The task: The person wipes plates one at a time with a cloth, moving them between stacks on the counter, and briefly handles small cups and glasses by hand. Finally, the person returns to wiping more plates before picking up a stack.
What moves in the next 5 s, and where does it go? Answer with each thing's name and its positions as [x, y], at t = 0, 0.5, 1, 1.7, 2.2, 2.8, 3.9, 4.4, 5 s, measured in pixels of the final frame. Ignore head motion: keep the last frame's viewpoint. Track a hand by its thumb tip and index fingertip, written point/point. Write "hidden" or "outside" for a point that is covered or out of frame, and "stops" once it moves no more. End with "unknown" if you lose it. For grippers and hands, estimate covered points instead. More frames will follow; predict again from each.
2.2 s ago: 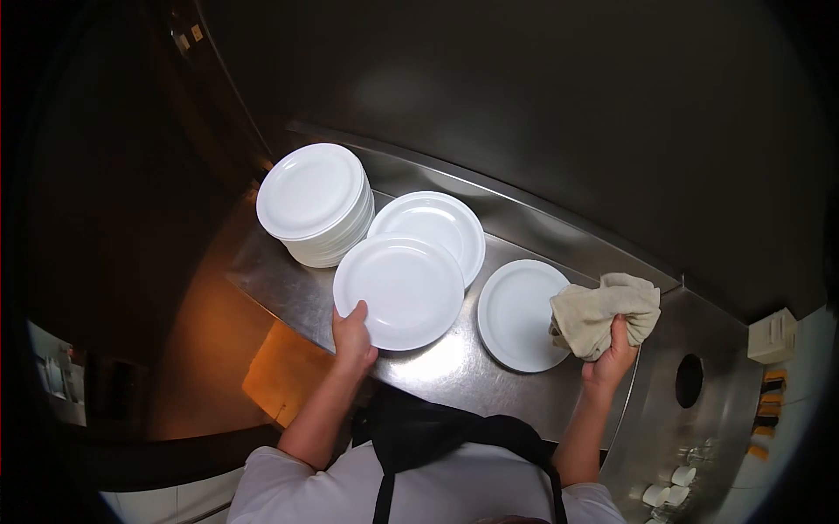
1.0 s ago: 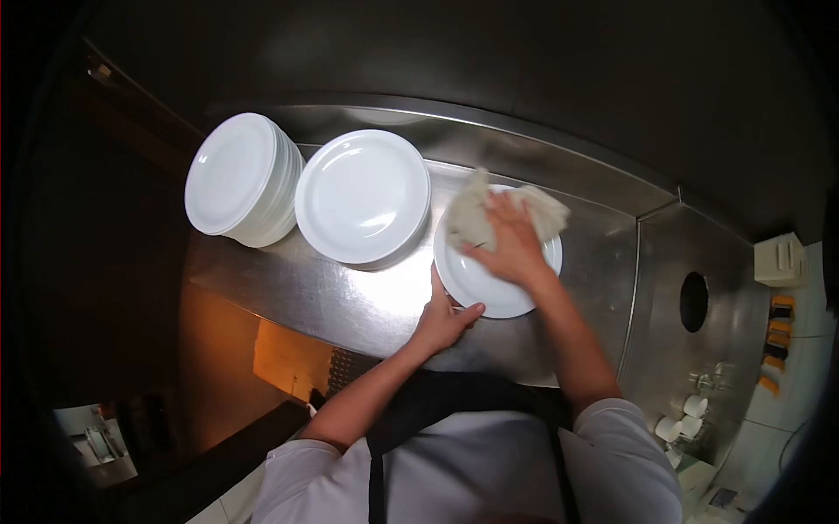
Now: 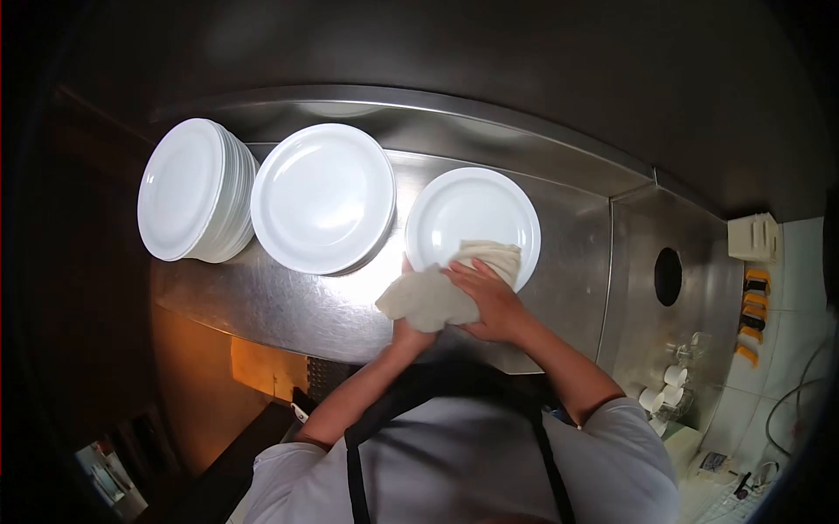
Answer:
beige cloth: [443, 288] [525, 214] [590, 256] [428, 312] [378, 306] [520, 197] [525, 172] [555, 222] [443, 232]
white plate: [472, 229] [474, 235] [494, 226] [334, 305] [301, 302] [434, 140] [305, 269] [307, 215] [326, 205]
left hand: [452, 300]/[408, 255] [426, 256]/[406, 239] [428, 196]/[429, 194] [368, 221]/[398, 224] [307, 197]/[334, 198] [393, 348]/[314, 233] [271, 307]/[262, 276] [278, 254]/[257, 231] [456, 296]/[415, 253]
right hand: [458, 324]/[441, 274] [525, 240]/[546, 207] [559, 260]/[566, 230] [410, 375]/[408, 289] [371, 387]/[344, 291] [498, 199]/[491, 167] [516, 195]/[531, 152] [554, 231]/[565, 207] [444, 265]/[446, 214]

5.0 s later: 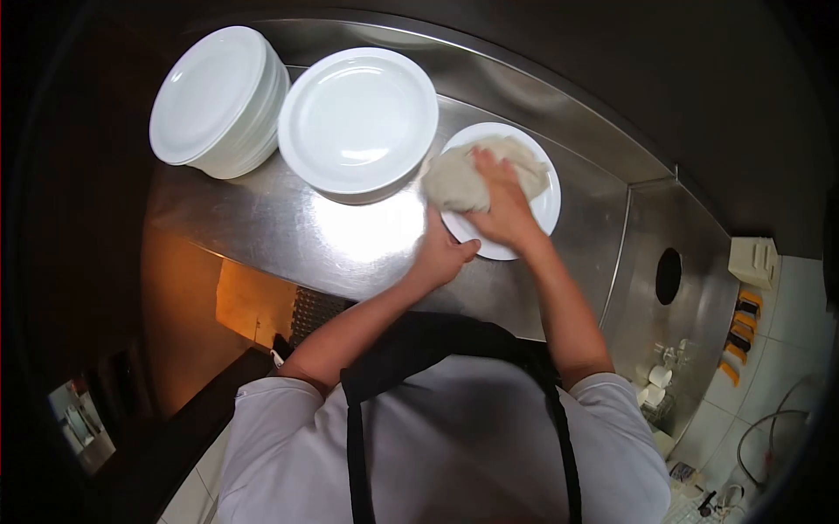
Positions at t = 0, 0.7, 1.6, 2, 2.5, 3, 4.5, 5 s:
beige cloth: [472, 174] [458, 189] [601, 180] [554, 287] [502, 254] [513, 251] [644, 185] [618, 218]
white plate: [499, 191] [499, 191] [564, 186] [453, 244] [390, 246] [401, 213] [401, 275] [338, 187]
left hand: [473, 242]/[438, 194] [462, 237]/[427, 186] [500, 168]/[482, 157] [504, 175]/[506, 181] [450, 168]/[470, 181] [432, 113]/[438, 127] [367, 324]/[347, 283] [313, 242]/[293, 221]
right hand: [467, 208]/[478, 157] [439, 230]/[457, 169] [590, 210]/[622, 179] [553, 282]/[569, 184] [482, 337]/[505, 227] [464, 365]/[460, 268] [647, 220]/[661, 192] [614, 236]/[623, 216]

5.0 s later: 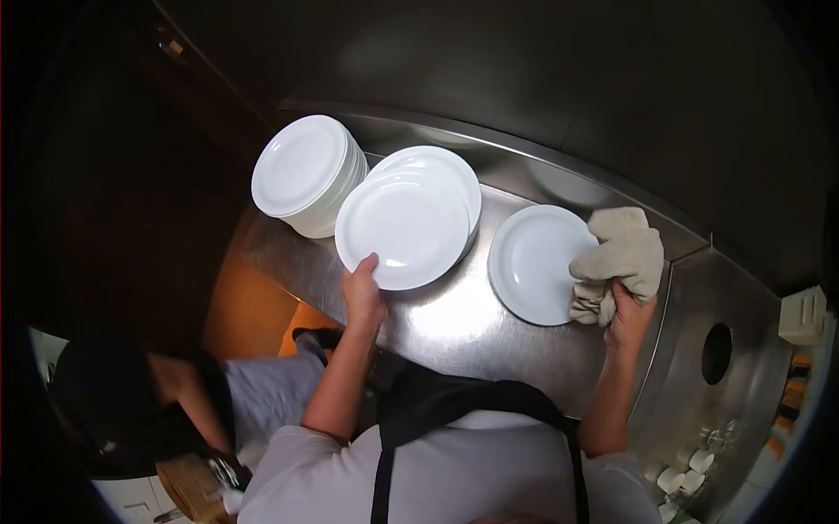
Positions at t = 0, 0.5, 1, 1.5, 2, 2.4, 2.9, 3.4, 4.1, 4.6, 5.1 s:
beige cloth: [617, 262] [584, 233] [542, 294] [491, 297] [568, 270] [580, 256] [594, 235] [647, 199] [502, 205] [538, 267] [562, 294]
white plate: [402, 228] [413, 205] stops
white plate: [544, 265] [544, 265] [544, 265] [544, 265] [536, 293] [560, 279] [582, 334] [529, 308] [328, 201] [332, 229] [381, 200]
left hand: [375, 257]/[366, 244] [458, 311]/[439, 288] [494, 318]/[478, 277] [467, 328]/[475, 305] [482, 288]/[476, 265] [503, 284]/[493, 253] [537, 233]/[541, 231] [501, 223]/[510, 225] [332, 188]/[335, 165] [332, 228]/[336, 217] [362, 221]/[357, 210]
right hand: [612, 278]/[625, 261] [572, 259]/[592, 233] [548, 330]/[557, 290] [465, 330]/[484, 296] [559, 287]/[595, 281] [576, 286]/[604, 274] [583, 263]/[580, 230] [533, 270]/[521, 237] [447, 218]/[468, 206] [573, 251]/[572, 235] [584, 286]/[591, 278]

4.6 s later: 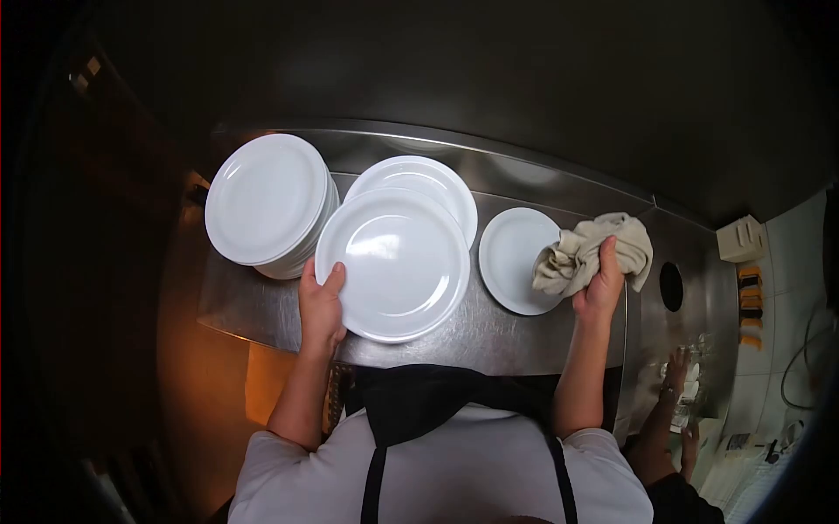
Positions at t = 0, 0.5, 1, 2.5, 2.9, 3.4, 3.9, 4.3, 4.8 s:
beige cloth: [590, 254] [585, 281] [565, 259] [546, 261] stops
white plate: [392, 265] [394, 231] [411, 219] [417, 209] stops
clear drinking glass: hidden hidden hidden [704, 359] [693, 362] [698, 324] [713, 322] stops
clear drinking glass: hidden hidden hidden [692, 351] [692, 351] [692, 351] [692, 351] [694, 336] [702, 302]
clear drinking glass: hidden hidden hidden [711, 386] [703, 393] [693, 400] [685, 406] [710, 395] [718, 335]
left hand: [341, 264]/[334, 250] [359, 249]/[341, 238] [377, 248]/[359, 234] [636, 344]/[638, 334] [666, 372]/[675, 366] [689, 332]/[689, 328] [698, 334]/[702, 324] [695, 342]/[693, 339] [702, 312]/[703, 305]
right hand: [612, 237]/[599, 224] [595, 261]/[591, 254] [535, 267]/[546, 260] [698, 318]/[697, 322] [708, 363]/[707, 369] [702, 374]/[701, 381] [673, 404]/[675, 409] [697, 394]/[698, 398] [700, 332]/[702, 333]

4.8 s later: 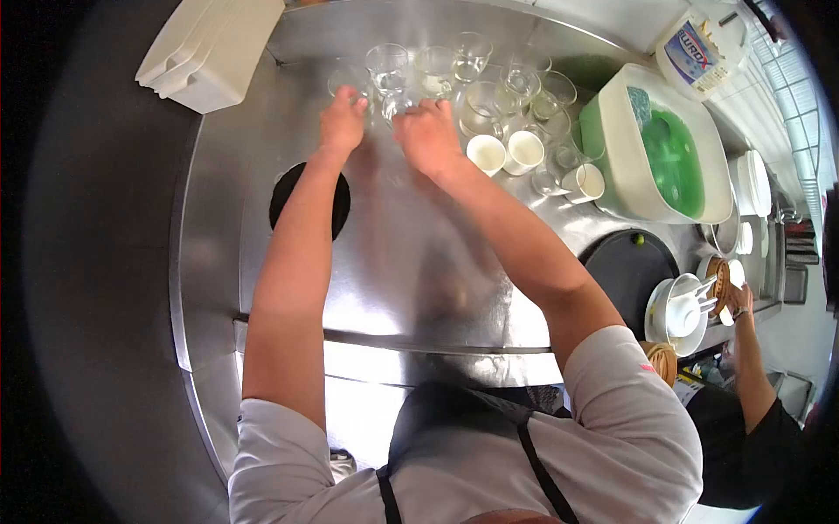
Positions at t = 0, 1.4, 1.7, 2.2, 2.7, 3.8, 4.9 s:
beige cloth: [306, 476] [306, 476] [306, 476] [309, 501] [293, 455] [271, 446] outside
white plate: [303, 477] [303, 477] [303, 477] [303, 477] [303, 477] [297, 478] outside
left hand: [362, 99]/[350, 93] [363, 454]/[353, 445] [376, 520]/[365, 516] [332, 521]/[315, 512] [331, 515]/[317, 511] [325, 504]/[314, 509] outside
right hand: [399, 131]/[400, 125] [309, 391]/[310, 378] [303, 505]/[269, 503] [337, 519]/[315, 522] [318, 484]/[297, 477] [289, 463]/[258, 460] outside

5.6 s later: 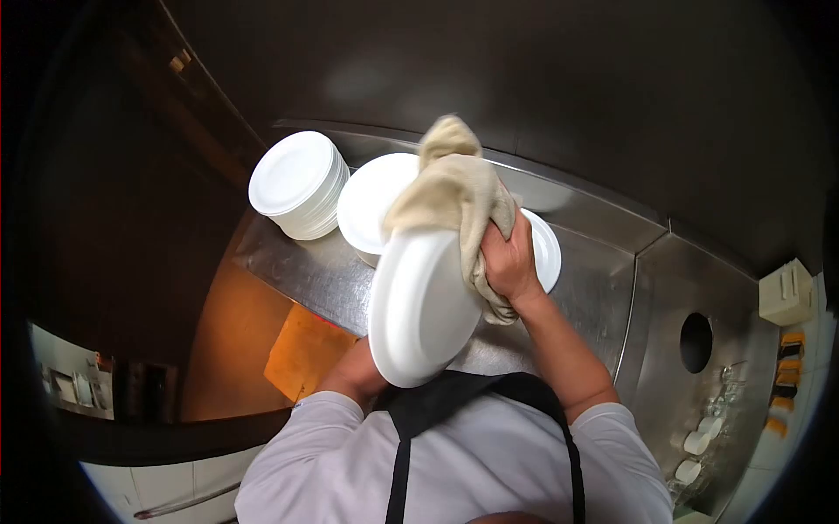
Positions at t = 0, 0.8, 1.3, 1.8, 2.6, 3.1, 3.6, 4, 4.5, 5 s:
beige cloth: [459, 203] [547, 213] [386, 226] [530, 210] [522, 213] [471, 252] [551, 234] [499, 228] [460, 268] [540, 251]
white plate: [423, 299] [477, 192] [460, 305] [364, 228] [393, 204] stops
white plate: [541, 253] [541, 253] [541, 253] [541, 253] [541, 253] [448, 242] [446, 247] [436, 241] [452, 247] [478, 266]
left hand: [466, 220]/[479, 237] [439, 228]/[424, 191] [420, 287]/[421, 260] [334, 243]/[330, 234] [479, 280]/[447, 251] [460, 297]/[448, 278] [462, 293]/[450, 276] [460, 294]/[449, 262] [462, 300]/[458, 280] [463, 284]/[449, 264]
right hand: [472, 224]/[471, 185] [534, 205]/[546, 188] [416, 220]/[406, 185] [535, 211]/[552, 193] [527, 210]/[545, 198] [456, 283]/[446, 258] [560, 238]/[570, 219] [503, 255]/[511, 226] [467, 308]/[466, 276] [539, 279]/[563, 257]

